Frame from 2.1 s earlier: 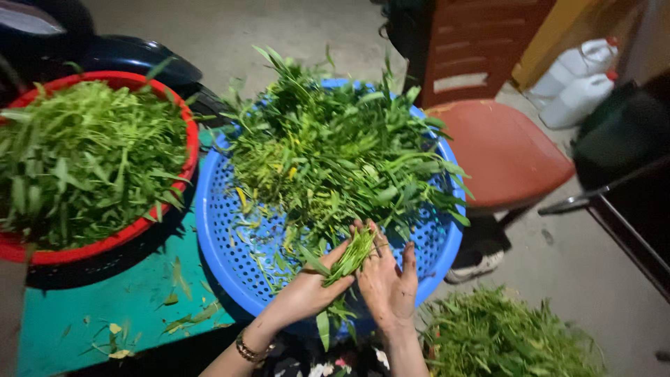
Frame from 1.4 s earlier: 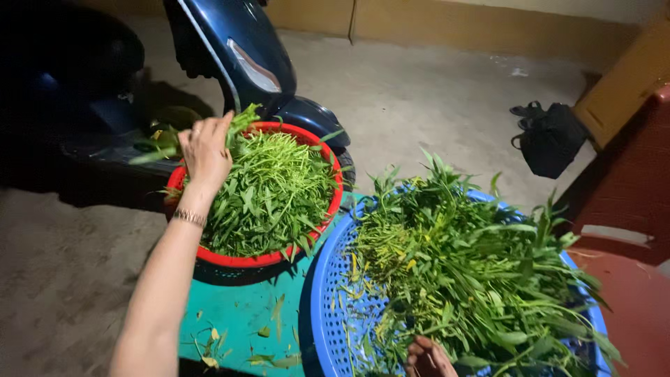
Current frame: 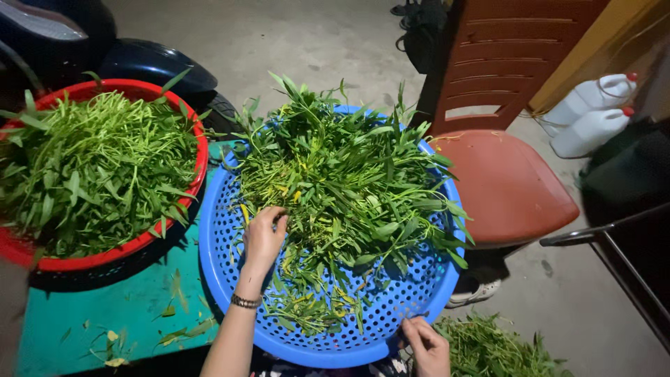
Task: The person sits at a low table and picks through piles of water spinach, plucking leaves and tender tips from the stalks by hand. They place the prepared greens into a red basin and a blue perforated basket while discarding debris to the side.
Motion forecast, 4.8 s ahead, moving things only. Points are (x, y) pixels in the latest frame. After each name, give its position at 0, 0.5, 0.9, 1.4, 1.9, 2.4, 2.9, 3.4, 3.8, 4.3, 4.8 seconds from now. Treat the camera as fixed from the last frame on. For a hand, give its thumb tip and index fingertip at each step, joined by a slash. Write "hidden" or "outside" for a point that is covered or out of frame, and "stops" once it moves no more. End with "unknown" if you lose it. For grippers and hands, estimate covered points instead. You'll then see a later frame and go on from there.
small bunch of water spinach sprigs: hidden hidden hidden hidden (350, 301) (370, 296) (352, 324) (361, 309) (347, 302) (342, 304) (372, 279)
left hand: (293, 207)/(290, 198) (302, 220)/(297, 216) (322, 284)/(318, 279) (328, 302)/(325, 298) (320, 299)/(318, 293) (313, 306)/(314, 298) (362, 316)/(362, 310) (326, 300)/(325, 287) (357, 290)/(360, 273) (339, 282)/(338, 279) (320, 309)/(320, 288)
right hand: (397, 305)/(391, 316) (374, 300)/(376, 316) (369, 309)/(373, 305) (379, 322)/(383, 305) (358, 314)/(356, 293) (392, 281)/(382, 277) (377, 292)/(360, 288) (384, 281)/(369, 268) (367, 284)/(358, 270) (345, 297)/(340, 297) (379, 263)/(386, 267)

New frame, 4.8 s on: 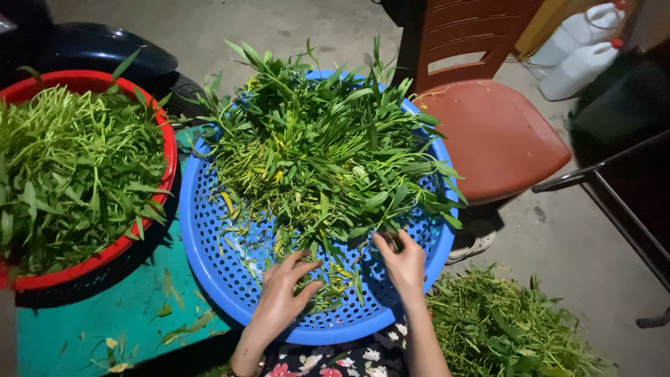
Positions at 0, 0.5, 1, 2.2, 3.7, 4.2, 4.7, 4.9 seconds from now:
small bunch of water spinach sprigs: (368, 249) (393, 306) (378, 307) (369, 309) (387, 305) (391, 297) (399, 287) (396, 274)
left hand: (319, 286)/(317, 266) (345, 267)/(349, 245) (343, 274)/(344, 264) (323, 281)/(322, 254) (294, 232)/(287, 218) (413, 175)/(401, 171) (363, 172)/(364, 174) (347, 202)/(352, 204)
right hand: (373, 233)/(381, 236) (403, 303)/(399, 298) (384, 295)/(377, 294) (374, 289)/(372, 288) (380, 263)/(372, 269) (376, 270)/(379, 269) (388, 263)/(389, 260) (383, 252)/(380, 247)

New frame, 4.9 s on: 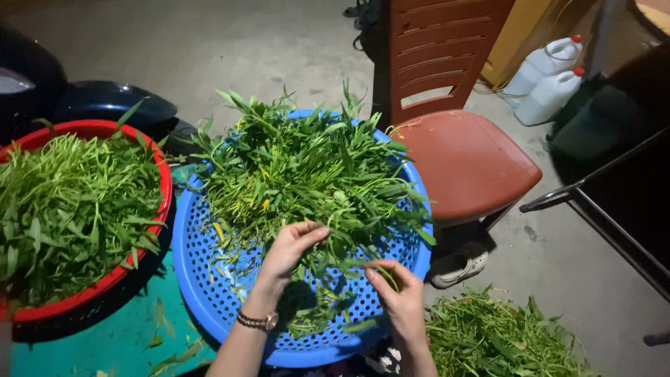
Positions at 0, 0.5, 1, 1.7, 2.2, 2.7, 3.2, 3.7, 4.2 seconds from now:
small bunch of water spinach sprigs: (382, 295) (355, 301) (356, 301) (364, 306) (384, 303) (382, 305) (361, 306) (345, 306) (373, 310)
left hand: (331, 227)/(336, 228) (334, 250)/(341, 243) (327, 257)/(329, 250) (336, 283)/(335, 279) (296, 282)/(294, 269) (272, 218)/(269, 208) (289, 271)/(286, 267) (305, 291)/(302, 286) (269, 232)/(269, 224)
right hand: (369, 274)/(366, 269) (340, 287)/(339, 284) (357, 263)/(352, 266) (368, 265)/(361, 270) (392, 265)/(391, 274) (385, 269)/(376, 278) (352, 278)/(340, 280) (337, 292)/(335, 281) (358, 293)/(353, 289)

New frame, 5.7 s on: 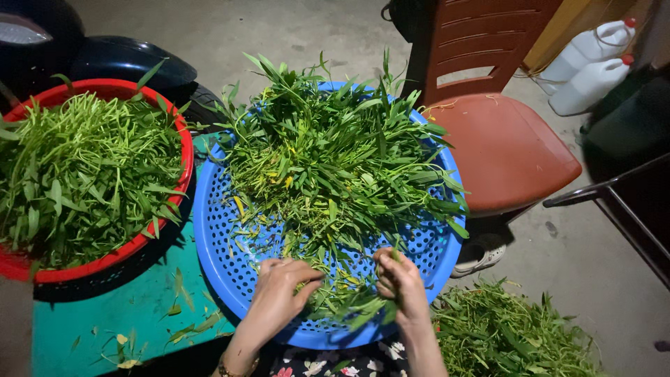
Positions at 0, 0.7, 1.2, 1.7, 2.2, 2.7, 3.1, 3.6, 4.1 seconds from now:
small bunch of water spinach sprigs: (383, 293) (373, 299) (382, 291) (383, 294) (377, 293) (409, 297) (391, 296) (354, 290) (386, 290)
left hand: (322, 287)/(321, 275) (344, 282)/(340, 278) (271, 203)/(263, 196) (257, 186)/(252, 180) (262, 258)/(268, 247) (285, 268)/(288, 259) (291, 278)/(293, 270) (295, 283)/(298, 274) (283, 277)/(281, 261)
right hand: (382, 257)/(375, 255) (366, 270)/(363, 270) (392, 261)/(382, 266) (390, 262)/(381, 269) (370, 269)/(368, 269) (398, 274)/(398, 272) (385, 286)/(377, 269) (341, 290)/(334, 272) (384, 255)/(378, 253)

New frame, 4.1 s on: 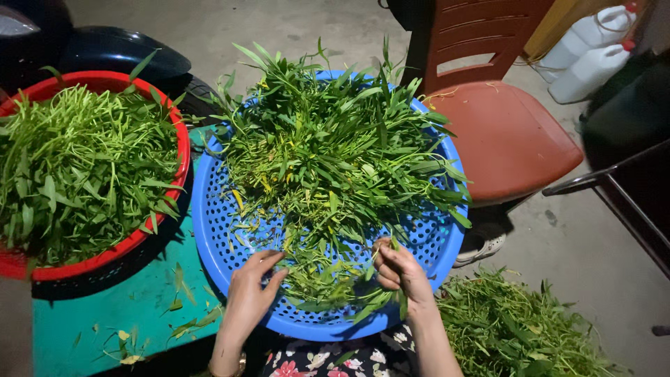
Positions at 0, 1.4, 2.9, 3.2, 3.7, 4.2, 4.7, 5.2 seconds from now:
small bunch of water spinach sprigs: (387, 281) (452, 301) (424, 306) (428, 310) (428, 306) (426, 297) (427, 302) (415, 294)
handful of leaf and stem scraps: (319, 283) (324, 289) (325, 288) (328, 284) (257, 275) outside hidden hidden
left hand: (284, 270)/(282, 254) (314, 285)/(314, 276) (315, 311)/(322, 260) (322, 297)/(326, 262) (253, 289)/(246, 281) outside/(129, 349) (258, 209)/(255, 203) (293, 165)/(279, 136)
right hand: (385, 247)/(379, 244) (463, 273)/(455, 281) (408, 286)/(411, 282) (414, 289)/(417, 287) (416, 286)/(417, 280) (412, 281)/(413, 276) (421, 274)/(418, 276) (395, 259)/(392, 261)

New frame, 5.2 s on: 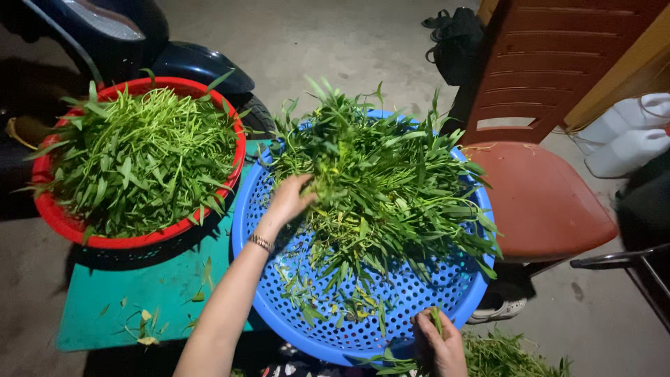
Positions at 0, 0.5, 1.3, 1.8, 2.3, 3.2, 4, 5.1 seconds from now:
small bunch of water spinach sprigs: (429, 337) (422, 334) (410, 349) (412, 354) (406, 349) (387, 324) (372, 318) (409, 343)
left hand: (331, 188)/(323, 159) (324, 191)/(320, 182) (348, 291)/(347, 288) (337, 295)/(332, 290) (343, 306)/(341, 299) (370, 311)/(368, 301) (357, 315)/(354, 309) (323, 273)/(322, 263)
right hand: (413, 297)/(409, 298) (406, 298)/(402, 302) (395, 326)/(396, 324) (398, 329)/(401, 333) (399, 319)/(398, 311) (381, 318)/(383, 309) (370, 323)/(371, 309) (413, 303)/(405, 306)

